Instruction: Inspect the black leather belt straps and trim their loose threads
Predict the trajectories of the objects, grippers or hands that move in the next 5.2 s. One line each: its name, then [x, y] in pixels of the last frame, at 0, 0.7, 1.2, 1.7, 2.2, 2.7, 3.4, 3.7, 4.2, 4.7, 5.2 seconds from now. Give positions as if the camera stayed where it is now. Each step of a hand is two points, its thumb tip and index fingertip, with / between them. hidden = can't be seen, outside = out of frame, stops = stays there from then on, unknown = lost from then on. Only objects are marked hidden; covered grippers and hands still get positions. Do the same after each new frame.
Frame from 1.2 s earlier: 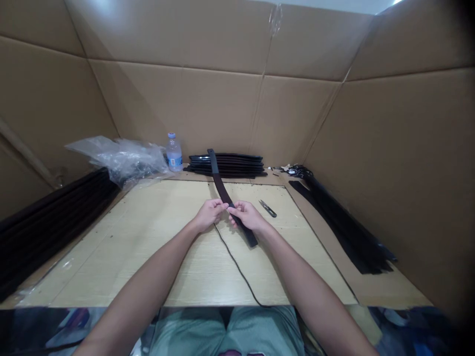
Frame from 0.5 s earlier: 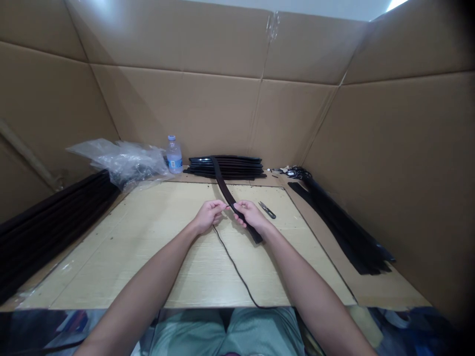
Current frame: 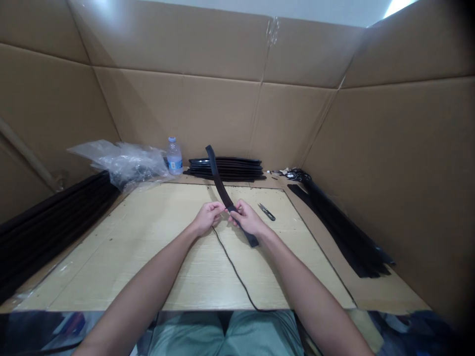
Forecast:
right hand: [230, 211]/[236, 212] [226, 212]/[227, 209] [231, 202]/[233, 210] [231, 204]/[233, 212] [232, 205]/[233, 211] [234, 204]/[236, 209] [234, 203]/[234, 210] [232, 206]/[233, 208] [230, 215]/[227, 206] [230, 218]/[233, 209] [228, 215]/[228, 204]

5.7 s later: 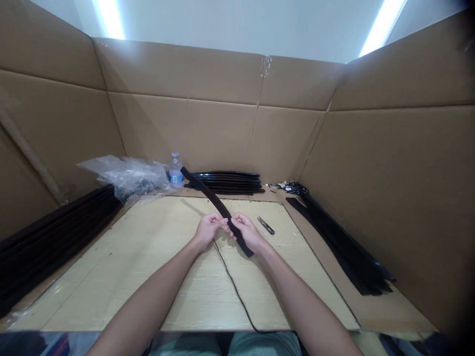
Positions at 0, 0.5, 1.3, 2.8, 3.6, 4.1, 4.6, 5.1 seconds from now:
right hand: [231, 219]/[233, 223] [227, 231]/[228, 224] [229, 226]/[234, 222] [227, 231]/[228, 220] [227, 227]/[230, 223] [233, 217]/[233, 224] stops

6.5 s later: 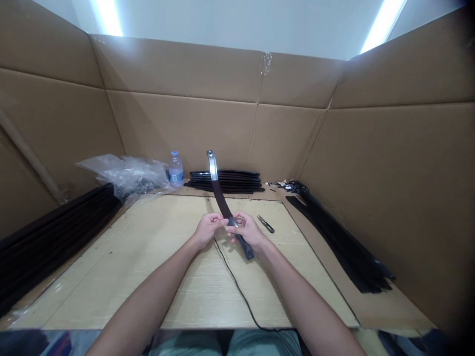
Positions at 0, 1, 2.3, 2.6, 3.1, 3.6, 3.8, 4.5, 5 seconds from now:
black leather belt strap with wrapped middle: [223, 207] [216, 207] [212, 206] [211, 207] [211, 207] [206, 207] [206, 208] [211, 206] [212, 206]
thin black cord: [237, 284] [236, 284] [257, 284] stops
left hand: [228, 220]/[224, 225] [225, 215]/[224, 222] [220, 211]/[221, 211] [219, 210]/[219, 212] [214, 207]/[216, 212] [208, 204]/[209, 206] [202, 201]/[204, 203] [224, 218]/[224, 214] [224, 217]/[224, 213]
right hand: [228, 229]/[231, 221] [226, 230]/[223, 215] stops

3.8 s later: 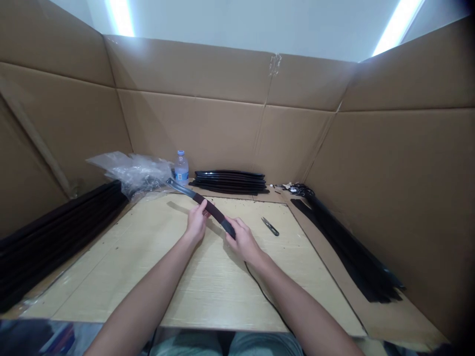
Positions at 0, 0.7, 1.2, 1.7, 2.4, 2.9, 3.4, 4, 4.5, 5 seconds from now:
black leather belt strap with wrapped middle: [211, 208] [217, 206] [217, 206] [218, 207] [225, 216] [225, 216] [226, 219] [226, 220] [222, 226] [220, 226]
left hand: [208, 200]/[209, 203] [229, 218]/[229, 214] [229, 217]/[229, 213] [229, 217]/[229, 214] [230, 220]/[232, 219] [228, 217]/[231, 220] [233, 226]/[234, 223] [232, 228]/[232, 226] [225, 231]/[224, 228] [224, 230]/[223, 228]
right hand: [229, 233]/[223, 215] [231, 231]/[227, 214] [231, 231]/[227, 214] [229, 231]/[227, 218] [234, 222]/[233, 226] [234, 222]/[235, 226] [235, 222]/[235, 226] [266, 218]/[265, 218] unknown

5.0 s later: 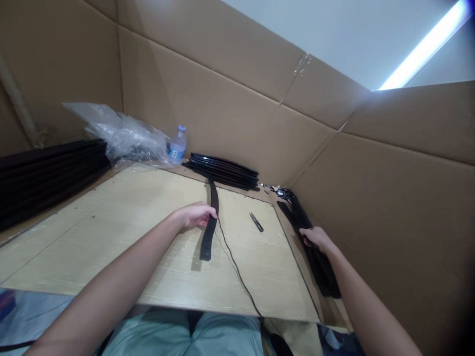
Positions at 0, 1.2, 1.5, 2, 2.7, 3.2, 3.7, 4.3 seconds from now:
plain black leather strap: [306, 240] [247, 249] [246, 250] [247, 249] stops
black thread snips: [257, 222] [257, 222] [257, 222] [257, 222] [257, 222] [257, 222] [255, 221] [248, 225]
thin black cord: [240, 276] [232, 232] [232, 232] [231, 231] [225, 222] [230, 229] [237, 234] [237, 233]
left hand: [217, 218]/[216, 216] [218, 219]/[216, 217] [219, 223]/[216, 222] [221, 225]/[216, 223] [224, 223]/[220, 223] [220, 227]/[218, 225] stops
right hand: [300, 232]/[304, 237] [240, 234]/[241, 238] [240, 234]/[242, 236] [237, 230]/[238, 227] [226, 225]/[222, 227] [239, 219]/[236, 217] [258, 225]/[259, 222] [245, 229]/[249, 231]

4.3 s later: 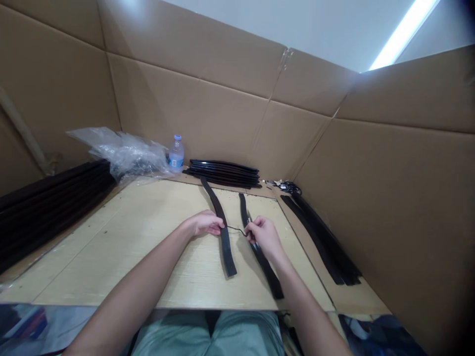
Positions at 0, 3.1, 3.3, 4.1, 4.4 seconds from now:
thin black cord: [242, 231] [274, 275] stops
right hand: [249, 227]/[253, 229] [230, 228]/[227, 240] [230, 228]/[227, 241] unknown

